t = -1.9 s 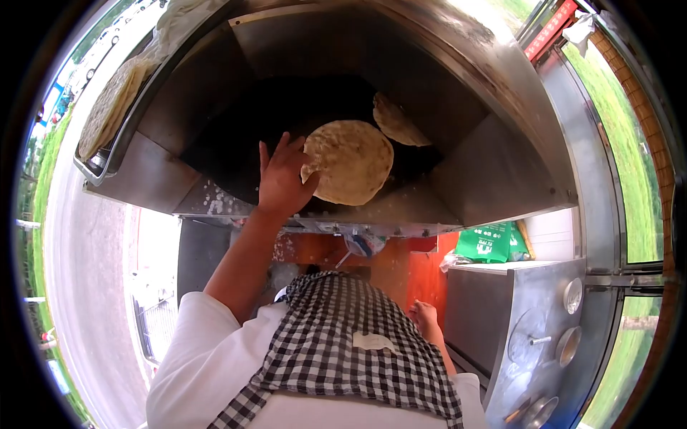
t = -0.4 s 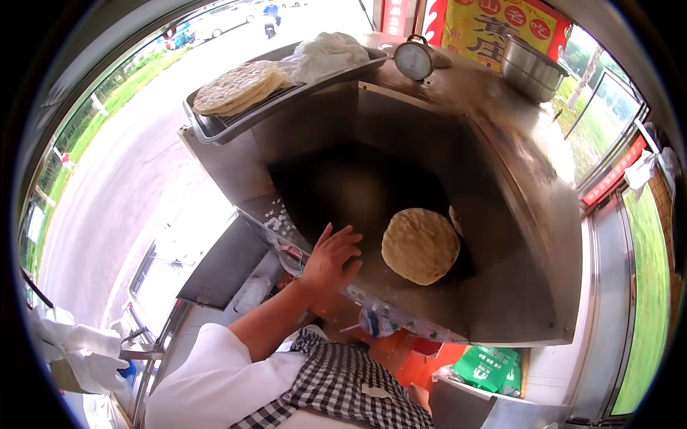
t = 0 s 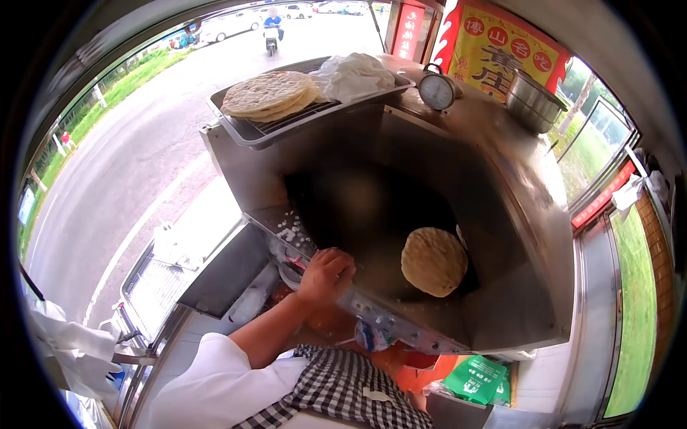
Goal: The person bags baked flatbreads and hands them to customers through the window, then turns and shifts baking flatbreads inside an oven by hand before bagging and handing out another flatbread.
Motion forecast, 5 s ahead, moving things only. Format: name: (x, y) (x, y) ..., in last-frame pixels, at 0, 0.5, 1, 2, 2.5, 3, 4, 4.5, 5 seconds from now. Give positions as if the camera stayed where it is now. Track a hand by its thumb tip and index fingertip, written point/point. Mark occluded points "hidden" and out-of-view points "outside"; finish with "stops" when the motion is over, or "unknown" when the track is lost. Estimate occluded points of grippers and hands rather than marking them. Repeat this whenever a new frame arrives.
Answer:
clear plastic bag: hidden hidden hidden hidden hidden hidden (108, 408) outside outside
left hand: (350, 271)/(350, 264) (292, 283)/(292, 277) (243, 297)/(243, 293) (179, 344)/(178, 343) (139, 384)/(139, 383) (125, 420)/(123, 419) (126, 427)/(123, 425) outside outside
right hand: (402, 394)/(405, 398) (374, 407)/(380, 408) (364, 366)/(366, 369) (357, 358)/(358, 360) (337, 367)/(338, 369) (331, 354)/(335, 359) (303, 371)/(306, 373) (158, 394)/(152, 386) outside/(150, 420)

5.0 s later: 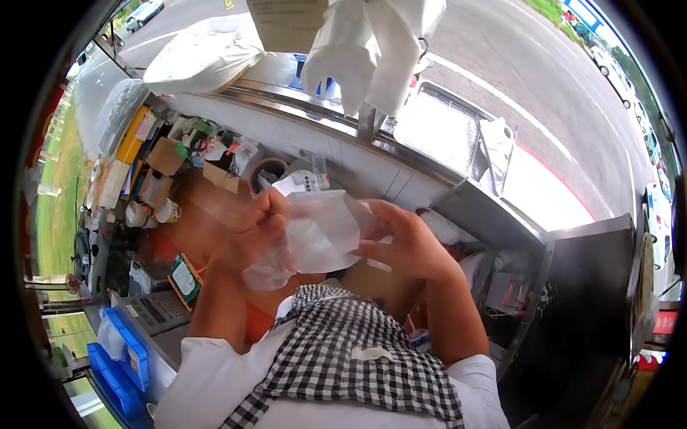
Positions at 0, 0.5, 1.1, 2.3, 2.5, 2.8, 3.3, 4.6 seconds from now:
clear plastic bag: (309, 234) (331, 231) (378, 242) (454, 269) (446, 259) (469, 279) (506, 306) (641, 317)
left hand: (280, 220)/(277, 221) (309, 175)/(303, 167) (398, 239)/(399, 235) (459, 287)/(477, 263) (411, 222)/(422, 211) (418, 198)/(436, 205) (521, 263)/(522, 271) (621, 346)/(612, 359)
right hand: (357, 254)/(360, 212) (386, 226)/(383, 229) (394, 237)/(391, 235) (456, 274)/(467, 263) (475, 288)/(471, 292) (521, 318)/(513, 306) (514, 357)/(515, 323) (647, 291)/(649, 294)

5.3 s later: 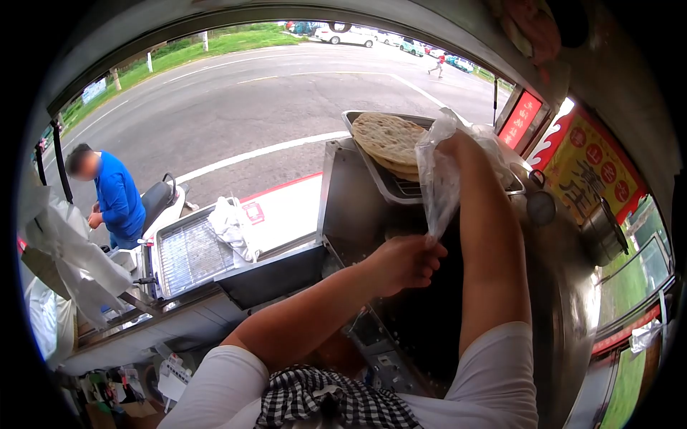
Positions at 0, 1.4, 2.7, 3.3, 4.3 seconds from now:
clear plastic bag: (438, 172) (216, 322) (123, 408) (94, 412) (37, 260)
baked round flatbreads: (392, 138) (205, 330) (121, 411) (96, 417) (39, 267)
left hand: (430, 239)/(439, 254) (136, 298)/(143, 303) (94, 422)/(95, 422) unknown
right hand: (429, 151)/(438, 142) (229, 350)/(231, 338) (107, 393)/(106, 388) unknown

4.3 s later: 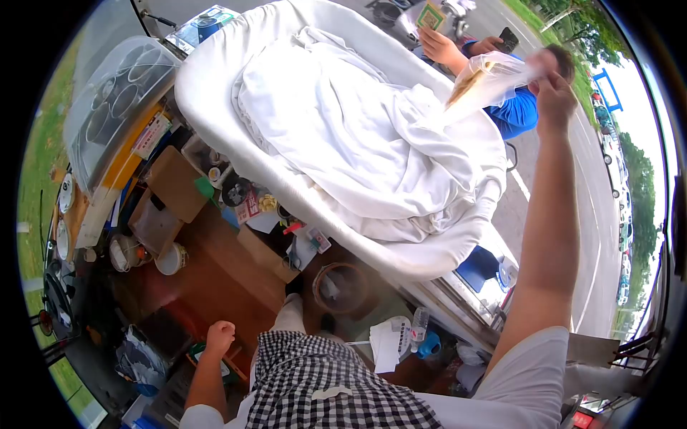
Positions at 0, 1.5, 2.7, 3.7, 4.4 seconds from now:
clear plastic bag: (485, 84) (474, 112) stops
baked round flatbreads: (470, 86) (469, 116) (469, 116) (469, 116) hidden
left hand: (232, 325)/(233, 327) (215, 313)/(217, 313) (262, 365)/(262, 368) (323, 378)/(319, 380) (347, 392)/(343, 393)
right hand: (541, 72)/(539, 67) (522, 111)/(534, 117) (411, 393)/(410, 389) outside outside

